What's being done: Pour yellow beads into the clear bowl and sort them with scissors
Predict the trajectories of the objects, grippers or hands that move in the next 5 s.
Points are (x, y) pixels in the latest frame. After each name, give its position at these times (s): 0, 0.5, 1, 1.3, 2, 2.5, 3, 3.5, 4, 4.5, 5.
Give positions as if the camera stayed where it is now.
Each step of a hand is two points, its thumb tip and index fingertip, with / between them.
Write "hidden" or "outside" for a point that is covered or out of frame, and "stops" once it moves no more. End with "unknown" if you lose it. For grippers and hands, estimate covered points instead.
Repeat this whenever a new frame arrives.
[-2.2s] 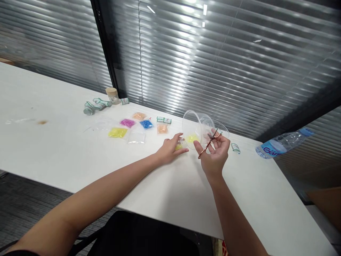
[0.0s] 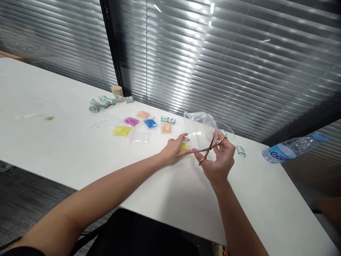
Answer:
copper-handled scissors: (211, 147) (230, 145) (236, 142) (247, 150) (202, 142) (206, 152) stops
empty clear plastic bowl: (201, 130) (214, 132) (213, 148) (224, 159) (259, 162) stops
small bag of yellow beads: (185, 146) (180, 135) (179, 131) (180, 136) (172, 127) (176, 133) (173, 129) (177, 131) stops
left hand: (193, 150)/(188, 135) (187, 143)/(182, 122) (181, 132)/(180, 122) (184, 136)/(181, 123) (178, 128)/(169, 115) (182, 133)/(180, 123) (179, 129)/(176, 120) (182, 132)/(180, 123) stops
right hand: (192, 152)/(216, 140) (219, 138)/(232, 138) (228, 138)/(224, 143) (239, 147)/(237, 152) (197, 148)/(200, 149) (214, 160)/(214, 157) stops

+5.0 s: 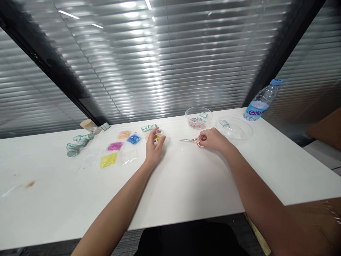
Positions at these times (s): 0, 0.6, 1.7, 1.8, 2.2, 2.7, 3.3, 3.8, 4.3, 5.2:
copper-handled scissors: (193, 141) (193, 143) (192, 142) (192, 142) (192, 142) (187, 137) (187, 139) (192, 146) (192, 147) (188, 137)
small bag of yellow beads: (159, 138) (159, 138) (159, 137) (159, 137) (159, 137) (166, 138) (168, 140) (161, 138) (161, 137) (165, 138)
left hand: (164, 136)/(159, 128) (164, 136)/(159, 128) (164, 136)/(160, 129) (164, 136)/(160, 129) (164, 136)/(160, 129) (170, 140)/(167, 131) (171, 141)/(169, 131) (163, 135)/(161, 129) (164, 135)/(162, 129) (169, 139)/(166, 130)
right hand: (202, 144)/(202, 144) (202, 147)/(204, 145) (202, 146)/(204, 146) (202, 146)/(204, 146) (200, 146)/(203, 146) (191, 144)/(198, 144) (192, 145)/(199, 143) (202, 150)/(206, 147) (203, 150)/(205, 149) (194, 143)/(199, 144)

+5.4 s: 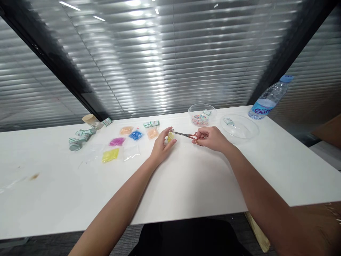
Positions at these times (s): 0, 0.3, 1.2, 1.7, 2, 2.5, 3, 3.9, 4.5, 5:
copper-handled scissors: (189, 136) (189, 136) (199, 148) (199, 147) (199, 141) (190, 136) (190, 129) (184, 131) (185, 142) (182, 144)
left hand: (175, 139)/(172, 128) (175, 139)/(172, 128) (172, 136)/(168, 126) (172, 136)/(168, 126) (172, 137)/(169, 127) (174, 138)/(171, 128) (168, 135)/(173, 130) (171, 138)/(176, 135) (173, 140)/(167, 128) (176, 142)/(173, 133)
right hand: (194, 142)/(201, 142) (195, 142)/(202, 141) (210, 153)/(214, 151) (211, 152)/(215, 150) (210, 147)/(216, 147) (198, 144)/(206, 145) (190, 138)/(198, 140) (182, 140)/(188, 141) (188, 147)/(197, 151) (187, 151)/(197, 155)

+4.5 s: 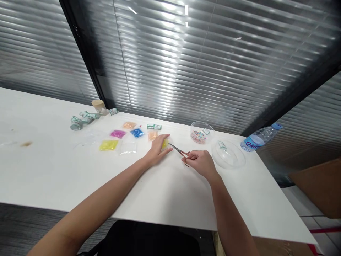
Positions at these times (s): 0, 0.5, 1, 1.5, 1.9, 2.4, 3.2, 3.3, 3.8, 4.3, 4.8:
copper-handled scissors: (182, 154) (179, 155) (183, 157) (186, 159) (183, 160) (189, 159) (186, 147) (186, 147) (188, 146) (186, 148) (185, 147)
small bag of yellow beads: (165, 144) (167, 147) (169, 149) (169, 151) (171, 154) (170, 152) (171, 157) stops
left hand: (172, 148)/(169, 136) (174, 151)/(173, 142) (175, 154)/(175, 146) (176, 157)/(178, 148) (178, 161)/(180, 151) (177, 159)/(179, 149) (170, 145)/(180, 147) (170, 145)/(180, 146) (175, 148)/(176, 145) (175, 149)/(176, 149) (175, 148)/(175, 151)
right hand: (184, 159)/(191, 165) (182, 162)/(190, 168) (187, 165)/(194, 170) (191, 166)/(199, 172) (190, 168)/(197, 172) (193, 166)/(202, 171) (178, 150)/(178, 148) (178, 150)/(178, 149) (180, 149)/(180, 150) (180, 151)/(180, 152) (179, 152)/(180, 154)

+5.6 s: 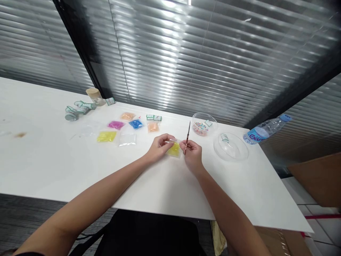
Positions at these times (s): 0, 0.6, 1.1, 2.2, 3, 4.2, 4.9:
copper-handled scissors: (187, 139) (187, 142) (185, 145) (188, 138) (185, 142) (184, 157) (193, 164)
small bag of yellow beads: (174, 149) (175, 148) (176, 150) (175, 147) (170, 143) (123, 132) (123, 132)
left hand: (175, 142)/(175, 142) (175, 142)/(174, 145) (177, 146)/(178, 146) (173, 138)/(171, 140) (172, 140)/(172, 142) (149, 142)/(150, 132) (104, 144)/(104, 137)
right hand: (180, 144)/(180, 145) (179, 146)/(180, 147) (178, 148)/(181, 153) (182, 141)/(182, 144) (178, 141)/(178, 144) (188, 162)/(186, 160) (195, 168)/(194, 164)

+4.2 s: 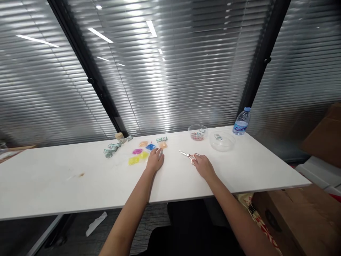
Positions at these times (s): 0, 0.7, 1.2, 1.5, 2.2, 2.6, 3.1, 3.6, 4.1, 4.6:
copper-handled scissors: (190, 156) (197, 159) (214, 161) (213, 160) (237, 148) (243, 163) stops
empty clear plastic bowl: (222, 142) (222, 142) (222, 142) (222, 142) (222, 142) (213, 145) (182, 154) stops
small bag of yellow beads: (134, 160) (136, 160) (131, 154) (136, 156) (141, 154) (135, 157) (163, 140) (179, 125) (180, 129) (180, 134)
left hand: (163, 155)/(162, 148) (135, 164)/(133, 160) (130, 157)/(133, 159) (131, 158)/(136, 162) (138, 154)/(139, 155) (132, 157)/(135, 157) (161, 134)/(161, 140) (177, 121)/(172, 127) (181, 126)/(180, 134) (179, 127)/(176, 135)
right hand: (194, 160)/(193, 160) (200, 162)/(199, 161) (216, 163)/(217, 164) (216, 164)/(216, 162) (236, 156)/(233, 146) (217, 152)/(216, 153) (187, 142)/(185, 138) (180, 123)/(188, 127) (176, 134)/(184, 135) (177, 130)/(185, 131)

